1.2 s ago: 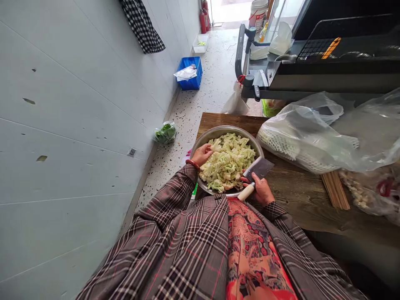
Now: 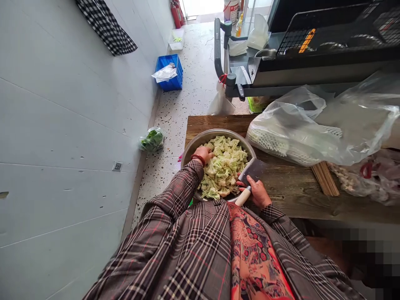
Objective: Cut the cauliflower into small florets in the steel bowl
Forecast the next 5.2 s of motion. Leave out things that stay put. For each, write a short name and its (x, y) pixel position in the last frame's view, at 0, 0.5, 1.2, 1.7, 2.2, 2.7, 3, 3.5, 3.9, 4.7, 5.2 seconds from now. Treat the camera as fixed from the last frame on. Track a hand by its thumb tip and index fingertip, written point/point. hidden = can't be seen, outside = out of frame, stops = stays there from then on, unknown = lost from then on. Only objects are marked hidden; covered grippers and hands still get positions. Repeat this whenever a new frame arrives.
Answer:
cleaver with pale handle: (251, 178) (250, 175) (251, 176) (238, 179) (242, 179) (226, 190) (230, 195) (233, 176) (241, 165) (236, 179) (233, 185)
cauliflower piece: hidden hidden (205, 170) (217, 176) (217, 177) (215, 188) (217, 188) (224, 184) (228, 187) (215, 178) (216, 182)
left hand: (213, 155)/(213, 153) (212, 160)/(212, 157) (203, 165)/(205, 163) (223, 181)/(221, 170) (224, 183)/(219, 167) (230, 190)/(225, 186) (231, 192)/(228, 190) (229, 188)/(226, 190) (234, 193)/(232, 189) (221, 183)/(219, 171) (223, 185)/(225, 178)
right hand: (246, 176)/(242, 175) (246, 175)/(242, 175) (247, 176)/(243, 175) (237, 190)/(236, 195) (240, 189)/(238, 196) (235, 195)/(227, 183) (233, 200)/(225, 186) (232, 185)/(227, 183) (236, 171)/(236, 178) (238, 189)/(236, 192) (234, 194)/(227, 190)

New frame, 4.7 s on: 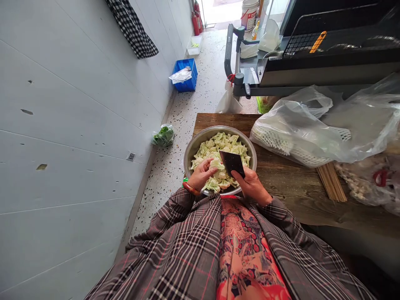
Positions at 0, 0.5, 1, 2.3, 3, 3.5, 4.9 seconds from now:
cleaver with pale handle: (233, 165) (229, 170) (225, 170) (245, 161) (244, 163) (245, 165) (243, 167)
left hand: (218, 169)/(219, 159) (220, 170)/(223, 165) (222, 169)/(224, 163) (203, 166)/(202, 157) (202, 151)/(199, 146) (212, 159)/(209, 153) (210, 159)/(212, 155)
right hand: (233, 172)/(231, 177) (229, 178)/(223, 175) (226, 177)/(222, 168) (241, 164)/(236, 163) (240, 167)/(235, 166) (241, 169)/(237, 168) (238, 173)/(234, 172)

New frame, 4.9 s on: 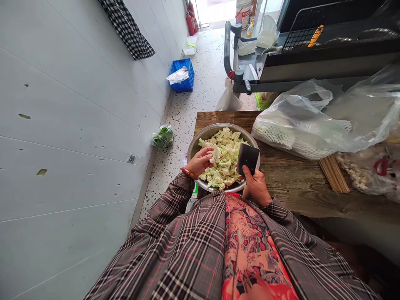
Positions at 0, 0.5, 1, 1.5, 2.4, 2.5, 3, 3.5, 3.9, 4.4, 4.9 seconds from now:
cleaver with pale handle: (248, 162) (227, 167) (240, 169) (243, 167) (251, 153) (252, 151) (249, 157) (240, 163) (238, 168) (233, 172) (233, 172)
cauliflower piece: (215, 156) (219, 163) (224, 168) (227, 166) hidden hidden hidden hidden hidden hidden hidden
cauliflower piece: hidden hidden hidden hidden (237, 172) (229, 169) (222, 163) (223, 163) (224, 166) (222, 170) (224, 170)
left hand: (215, 155)/(216, 151) (228, 165)/(226, 162) (230, 171)/(228, 170) (232, 171)/(231, 167) (238, 175)/(240, 171) (232, 170)/(235, 163) (225, 165)/(227, 157) (226, 166)/(226, 160) (228, 167)/(230, 167) stops
right hand: (244, 167)/(239, 167) (235, 173)/(227, 163) (240, 169)/(238, 168) (242, 171)/(234, 164) (245, 158)/(248, 169) (248, 157)/(249, 166) (246, 163)/(244, 169) (239, 171)/(237, 175) (238, 175)/(233, 172) (235, 178)/(228, 171) (234, 178)/(227, 169)

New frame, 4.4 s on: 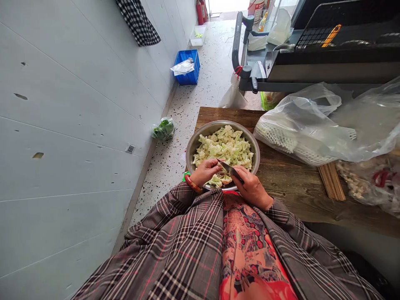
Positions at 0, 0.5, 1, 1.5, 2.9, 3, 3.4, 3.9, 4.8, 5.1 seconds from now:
cleaver with pale handle: (231, 172) (232, 172) (232, 172) (234, 169) (246, 146) (247, 148) (254, 167) stops
left hand: (226, 168)/(227, 167) (226, 168)/(229, 168) (227, 171)/(229, 171) (234, 177)/(234, 168) (194, 144)/(194, 142) (199, 146)/(196, 141) (220, 167)/(222, 160) (208, 144)/(206, 138) (215, 163)/(213, 158) (209, 160)/(208, 156)
right hand: (233, 178)/(227, 171) (232, 178)/(226, 169) (232, 177)/(229, 173) (233, 176)/(230, 174) (242, 149)/(238, 149) (243, 149)/(240, 150) (252, 165)/(248, 165) stops

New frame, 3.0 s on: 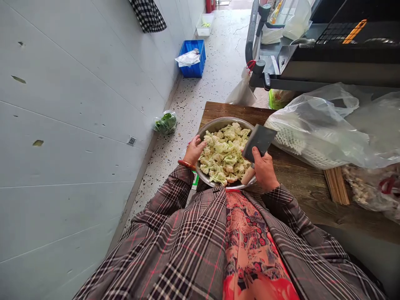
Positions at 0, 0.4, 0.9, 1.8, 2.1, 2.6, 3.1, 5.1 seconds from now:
cleaver with pale handle: (258, 147) (261, 166) (262, 167) (262, 167) (261, 167) (264, 164) (250, 159) (255, 142)
large cauliflower piece: hidden hidden hidden hidden hidden (214, 150) (227, 160) (234, 159)
left hand: (206, 142)/(202, 137) (226, 164)/(228, 157) (215, 140)/(212, 134) (220, 160)/(218, 154) (215, 157)/(214, 152) (213, 155)/(213, 144) (227, 164)/(225, 151) (238, 167)/(237, 155)
right hand: (254, 148)/(249, 148) (260, 164)/(255, 164) (259, 164)/(254, 164) (259, 165)/(254, 164) (258, 165)/(254, 164) (260, 162)/(255, 161) (246, 165)/(241, 167) (250, 147)/(244, 152)

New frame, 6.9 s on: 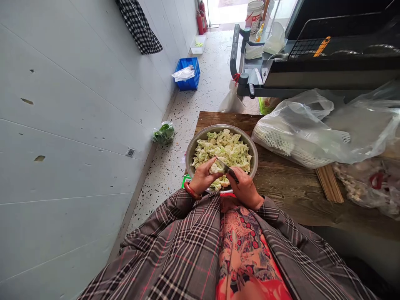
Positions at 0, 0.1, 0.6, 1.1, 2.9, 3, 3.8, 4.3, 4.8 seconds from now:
cleaver with pale handle: (227, 170) (230, 173) (244, 156) (239, 159) (219, 170) (219, 171) (231, 159) (227, 167) (228, 168)
large cauliflower piece: (217, 167) (217, 168) (215, 168) (213, 160) (214, 168) (213, 169) (208, 167) (210, 166) (211, 167)
left hand: (223, 175)/(219, 159) (224, 175)/(220, 160) (219, 173)/(219, 158) (218, 167)/(213, 152) (222, 175)/(216, 163) (222, 174)/(216, 163) (212, 174)/(209, 156) (213, 171)/(213, 159) (216, 171)/(214, 159)
right hand: (227, 176)/(222, 171) (226, 175)/(222, 172) (239, 161)/(239, 169) (234, 166)/(229, 170) (221, 177)/(216, 172) (220, 177)/(216, 174) (229, 164)/(228, 167) (225, 175)/(222, 177) (226, 176)/(223, 178)

